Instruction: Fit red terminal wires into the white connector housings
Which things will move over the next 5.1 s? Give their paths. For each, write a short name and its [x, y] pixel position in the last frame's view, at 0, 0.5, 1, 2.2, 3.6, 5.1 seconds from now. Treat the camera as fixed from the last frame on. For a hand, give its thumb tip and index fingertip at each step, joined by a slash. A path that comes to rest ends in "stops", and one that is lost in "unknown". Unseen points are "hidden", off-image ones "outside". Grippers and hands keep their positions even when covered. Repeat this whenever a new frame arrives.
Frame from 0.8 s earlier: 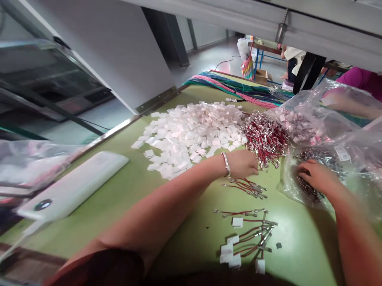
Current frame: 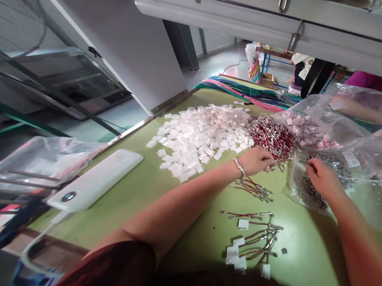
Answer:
red terminal wire: [272, 163] [281, 171] [275, 179] hidden hidden hidden
red terminal wire: hidden hidden hidden hidden [267, 146] [274, 176]
left hand: [273, 163]/[272, 169] [280, 173]/[278, 179] [274, 180]/[268, 181] [267, 158]/[267, 161] [269, 144]/[267, 150] [269, 176]/[267, 178]
right hand: [305, 168]/[303, 168] [286, 171]/[287, 178] [280, 178]/[280, 186] [285, 153]/[281, 150] [308, 176]/[306, 178] [279, 180]/[277, 186]

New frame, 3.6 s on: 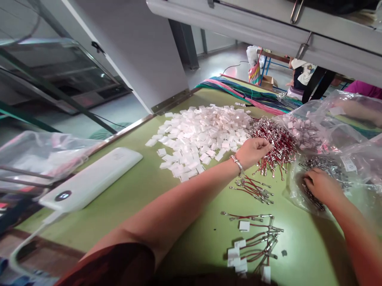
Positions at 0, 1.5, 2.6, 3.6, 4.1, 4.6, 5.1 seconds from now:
red terminal wire: [270, 148] [276, 178] hidden hidden hidden hidden hidden
red terminal wire: hidden hidden [271, 160] [275, 181] hidden hidden hidden
left hand: [272, 146]/[270, 152] [271, 178]/[268, 180] [273, 159]/[269, 166] [274, 185]/[265, 184] [279, 175]/[283, 173] [277, 170]/[282, 171] [278, 168]/[280, 169]
right hand: [307, 179]/[306, 180] [281, 182]/[279, 187] [308, 174]/[307, 176] [285, 177]/[285, 184] [289, 175]/[288, 180] [317, 198]/[322, 200] [310, 178]/[309, 180]

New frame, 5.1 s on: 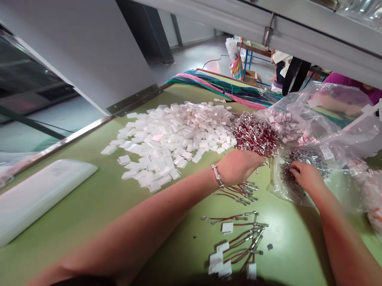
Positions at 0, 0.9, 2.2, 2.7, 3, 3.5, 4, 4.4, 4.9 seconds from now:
red terminal wire: hidden hidden hidden hidden hidden [248, 155] [264, 170] [264, 186] [243, 185]
left hand: [258, 164]/[262, 165] [266, 169]/[261, 178] [243, 161]/[237, 165] [236, 166]/[244, 172] [242, 159]/[246, 160] [249, 154]/[250, 158] [261, 170]/[260, 175] [257, 186]/[260, 188] [237, 153]/[237, 152]
right hand: [293, 170]/[292, 172] [274, 168]/[273, 169] [304, 185]/[304, 187] [295, 176]/[298, 179] [296, 165]/[297, 165] [279, 168]/[278, 167] [268, 172]/[266, 173] [268, 186]/[273, 196] [258, 187]/[255, 189]

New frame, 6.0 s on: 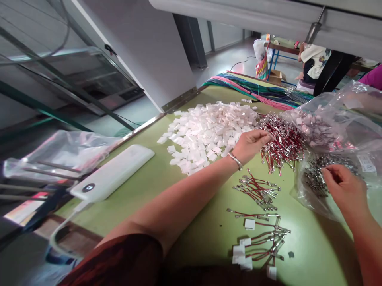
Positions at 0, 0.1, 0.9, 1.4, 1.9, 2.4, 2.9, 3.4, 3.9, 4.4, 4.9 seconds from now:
red terminal wire: [269, 140] [269, 144] [286, 185] [270, 182] hidden hidden hidden hidden hidden hidden hidden
red terminal wire: hidden hidden hidden hidden hidden [278, 140] [294, 176] [289, 185] [279, 196] hidden hidden
left hand: [270, 140]/[274, 142] [272, 142]/[277, 144] [285, 184]/[284, 186] [276, 154]/[272, 152] [290, 148]/[289, 151] [280, 137]/[279, 139] [293, 177]/[294, 181] [288, 187]/[285, 194] [276, 197]/[275, 198] [267, 199]/[270, 187] [275, 184]/[276, 177]
right hand: [321, 172]/[322, 172] [318, 173]/[319, 174] [292, 185]/[290, 191] [290, 189]/[284, 184] [317, 189]/[319, 192] [322, 175]/[320, 174] [304, 183]/[297, 180] [297, 190]/[289, 188] [284, 200]/[282, 210] [278, 192]/[273, 191] [298, 185]/[293, 182]

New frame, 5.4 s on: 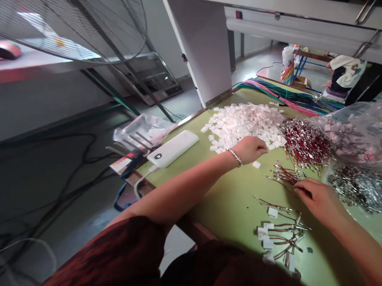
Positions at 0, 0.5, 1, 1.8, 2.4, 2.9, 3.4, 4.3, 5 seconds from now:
white connector housing: [256, 164] [261, 167] [271, 169] [279, 192] [266, 215] [262, 217] stops
white connector housing: hidden hidden hidden hidden hidden hidden [258, 162] [265, 175] [274, 181]
red terminal wire: hidden hidden [285, 181] [293, 208] [278, 219] [283, 220] [283, 220] hidden hidden
left hand: [267, 150]/[267, 154] [261, 169]/[263, 166] [270, 170]/[272, 168] [278, 190]/[280, 191] [235, 163]/[238, 143] [248, 165]/[248, 144] [258, 166]/[260, 158] [265, 178]/[268, 175] [278, 188]/[276, 182]
right hand: [296, 188]/[292, 189] [284, 185]/[282, 188] [285, 187]/[285, 192] [280, 194]/[283, 202] [275, 214]/[282, 225] [292, 178]/[290, 179] [291, 179]/[289, 178] [288, 186]/[284, 188] [285, 187]/[282, 191]

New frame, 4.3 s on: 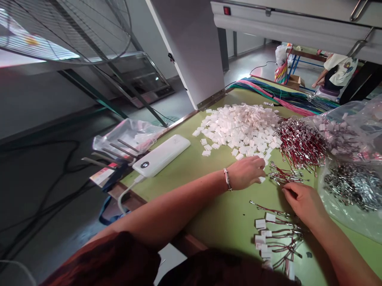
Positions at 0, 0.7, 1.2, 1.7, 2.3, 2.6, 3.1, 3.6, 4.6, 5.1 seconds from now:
white connector housing: [262, 179] [272, 186] [270, 193] [265, 204] stops
white connector housing: hidden hidden hidden [262, 165] [264, 166] [264, 171] [271, 178] [272, 185] [267, 200] [267, 200]
red terminal wire: [282, 186] [280, 187] [277, 196] [278, 212] stops
red terminal wire: hidden hidden hidden hidden [289, 176] [280, 184] [276, 188] [278, 191] [282, 210] [282, 210]
left hand: [262, 182]/[265, 178] [275, 193]/[274, 186] [275, 202]/[272, 194] [263, 168]/[260, 165] [259, 171]/[264, 171] [265, 171]/[270, 170] [274, 180]/[275, 174] [276, 187]/[274, 184] [265, 168]/[268, 168] [263, 163]/[269, 158]
right hand: [285, 189]/[282, 191] [283, 191]/[280, 195] [277, 199]/[280, 210] [284, 187]/[282, 189] [291, 180]/[287, 177] [282, 188]/[279, 187] [275, 188]/[275, 200] [275, 191]/[281, 206] [283, 181]/[280, 180] [284, 183]/[282, 182]

